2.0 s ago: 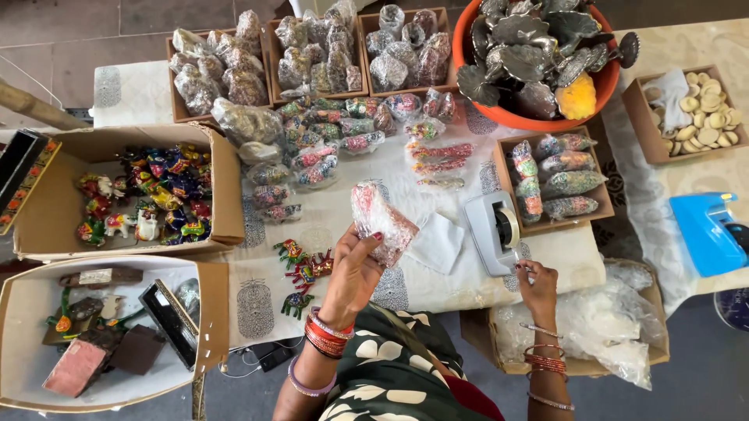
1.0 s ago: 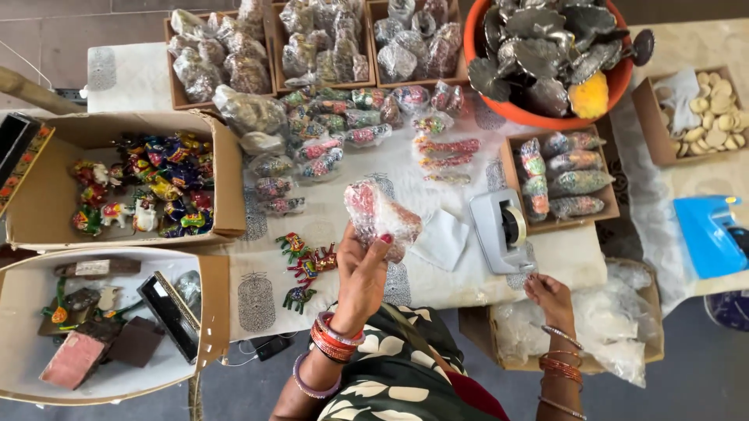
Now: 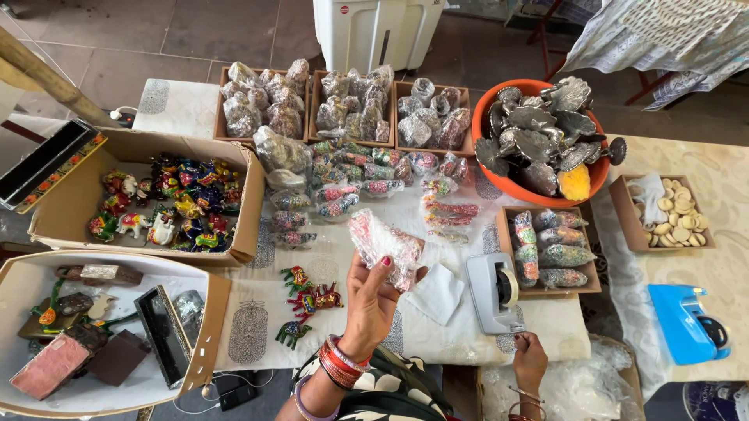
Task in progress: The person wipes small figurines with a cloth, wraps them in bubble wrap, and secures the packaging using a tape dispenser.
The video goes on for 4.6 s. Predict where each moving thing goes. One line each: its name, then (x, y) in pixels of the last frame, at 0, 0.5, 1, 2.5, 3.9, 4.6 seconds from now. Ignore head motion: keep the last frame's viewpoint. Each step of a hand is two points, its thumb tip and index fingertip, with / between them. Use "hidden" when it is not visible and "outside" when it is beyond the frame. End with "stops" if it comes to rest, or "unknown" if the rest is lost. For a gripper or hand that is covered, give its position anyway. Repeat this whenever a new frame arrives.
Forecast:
bubble-wrapped red figurine: (385, 247) (405, 250) (417, 247) (402, 243) (392, 254) (382, 271)
left hand: (387, 262)/(382, 233) (404, 272)/(388, 243) (416, 275)/(406, 237) (401, 267)/(378, 228) (395, 258)/(377, 230) (375, 244)/(408, 230)
right hand: (519, 335)/(520, 334) (520, 340)/(520, 338) (529, 318)/(533, 295) (416, 257)/(416, 250) (411, 290)/(411, 241) (404, 284)/(408, 218)

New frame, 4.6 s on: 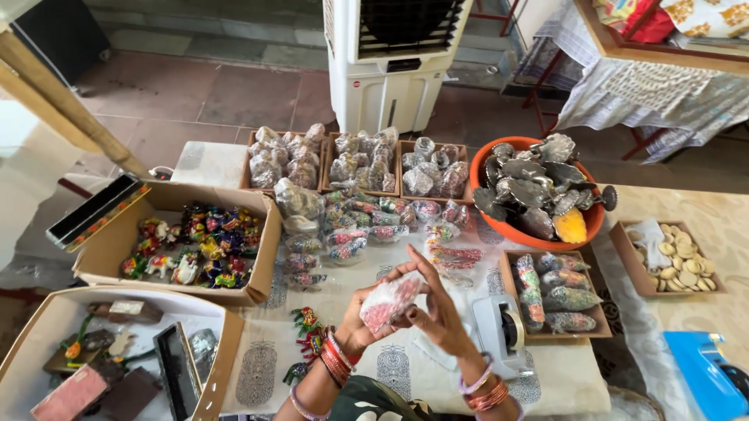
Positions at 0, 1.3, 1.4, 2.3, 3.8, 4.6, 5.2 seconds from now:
bubble-wrapped red figurine: (390, 302) (411, 244) (409, 244) (398, 296) (393, 250) (391, 259) (391, 259)
left hand: (384, 277)/(413, 265) (404, 258)/(395, 232) (401, 257)/(395, 236) (385, 298)/(387, 290) (386, 258)/(384, 242) (315, 335)/(302, 310) (326, 372)/(325, 344)
right hand: (410, 312)/(413, 253) (420, 263)/(418, 249) (416, 264)/(416, 250) (403, 307)/(402, 295) (407, 256)/(401, 240) (388, 330)/(397, 298) (406, 364)/(411, 336)

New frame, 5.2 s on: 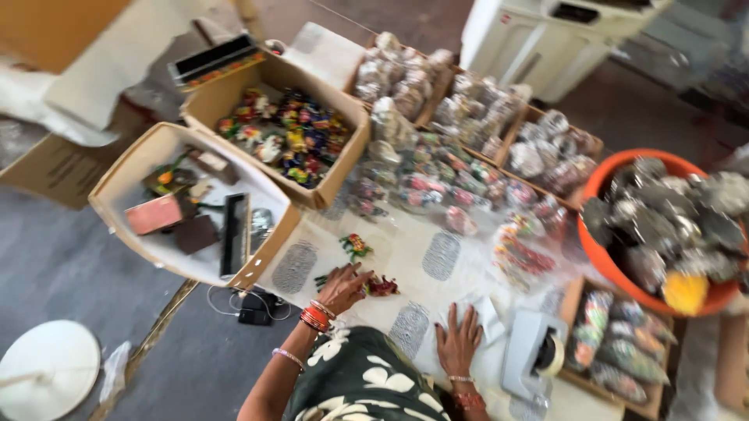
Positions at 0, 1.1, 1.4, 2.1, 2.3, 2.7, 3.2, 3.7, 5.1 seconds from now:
left hand: (363, 296)/(371, 272) (292, 145)/(304, 113) (327, 139)/(336, 136) (274, 116)/(276, 109) (260, 125)/(266, 115) (267, 132)/(270, 127) (308, 142)/(313, 140) (293, 117)/(281, 107) (204, 193)/(193, 190)
right hand: (436, 324)/(453, 302) (408, 332)/(446, 314) (407, 329)/(445, 311) (406, 328)/(444, 310) (408, 328)/(446, 311) (409, 329)/(447, 312) (412, 328)/(450, 309) (416, 326)/(454, 308) (402, 315)/(442, 300)

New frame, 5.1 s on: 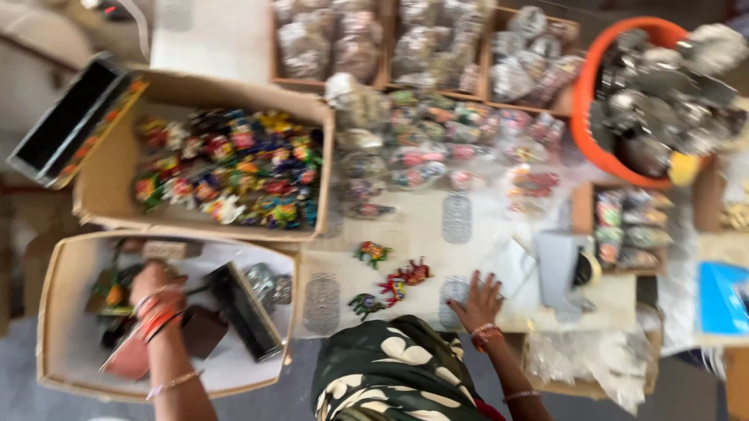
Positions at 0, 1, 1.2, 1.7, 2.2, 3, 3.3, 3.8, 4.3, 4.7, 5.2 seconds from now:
small beige carved figurine: hidden (457, 236) (494, 187) (499, 161) (480, 159) (487, 156) (480, 165) (477, 161) (480, 162) stops
left hand: (181, 277)/(167, 280) (440, 284)/(441, 263) (414, 295)/(415, 277) (392, 309)/(390, 294) (400, 313)/(401, 298) (399, 311)/(398, 297) (402, 313)/(401, 299) (402, 313)/(401, 299) (402, 316)/(401, 303) (400, 318)/(397, 304) (397, 319)/(393, 306)
right hand: (448, 300)/(479, 270) (483, 252)/(481, 244) (518, 199)/(512, 197) (509, 167)/(514, 164) (495, 174)/(505, 161) (503, 162)/(502, 171) (497, 174)/(498, 176) (492, 171)/(497, 174) (488, 177)/(494, 172) (483, 178)/(491, 167) (494, 162)/(495, 164)

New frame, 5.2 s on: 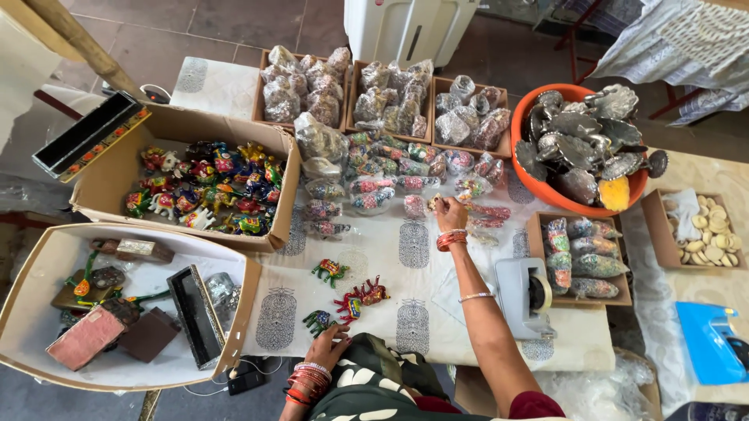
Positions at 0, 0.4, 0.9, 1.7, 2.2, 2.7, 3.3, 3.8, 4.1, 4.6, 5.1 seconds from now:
small beige carved figurine: (434, 203) (430, 203) (433, 202) (433, 200) (436, 207) (410, 276) (363, 282) (374, 285) (377, 284) (382, 283) (385, 281)
white wiping cloth: (455, 295) (455, 295) (455, 295) (455, 295) (455, 295) (455, 295) (455, 295) (463, 281) (465, 280) (460, 274) (387, 249)
left hand: (348, 341)/(346, 329) (350, 341)/(349, 328) (352, 334)/(350, 321) (349, 334)/(348, 321) (355, 318)/(350, 294) (392, 297)/(398, 253) (354, 282)/(366, 273) (360, 283)/(378, 278) (365, 285)/(374, 266) (369, 285)/(377, 263) (388, 282)/(393, 261)
right hand: (437, 198)/(440, 202) (431, 202)/(435, 205) (436, 202)/(434, 204) (429, 206)/(432, 201) (436, 216)/(435, 209) (418, 285)/(413, 251) (413, 281)/(426, 255) (457, 293)/(460, 274) (472, 294)/(471, 274) (462, 292)/(464, 274) (411, 277)/(406, 258)

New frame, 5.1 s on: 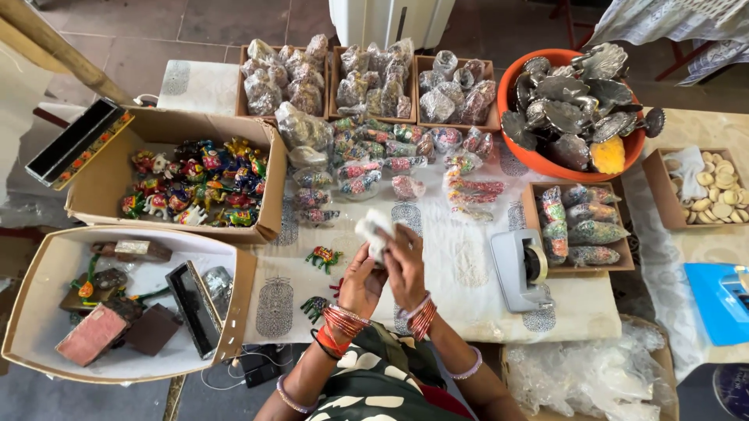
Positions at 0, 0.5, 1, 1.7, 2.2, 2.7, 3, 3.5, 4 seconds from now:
small beige carved figurine: (369, 258) (372, 255) (375, 253) (378, 247) (378, 225) (378, 205) (368, 230) hidden hidden
white wiping cloth: (376, 232) (370, 225) (376, 216) (432, 230) (379, 211) (355, 226) (358, 250) (360, 235) (362, 233)
left hand: (371, 259)/(376, 239) (368, 260)/(373, 243) (368, 252)/(375, 233) (359, 245)/(382, 225) (375, 257)/(395, 241) (355, 235)/(376, 217) (349, 235)/(366, 228) (365, 242)/(380, 229) (363, 238)/(377, 223)
right hand: (390, 250)/(384, 231) (384, 244)/(379, 224) (388, 245)/(384, 225) (436, 243)/(431, 230) (387, 244)/(399, 208) (372, 260)/(371, 225) (385, 276)/(377, 242) (373, 264)/(383, 226) (371, 267)/(370, 232)

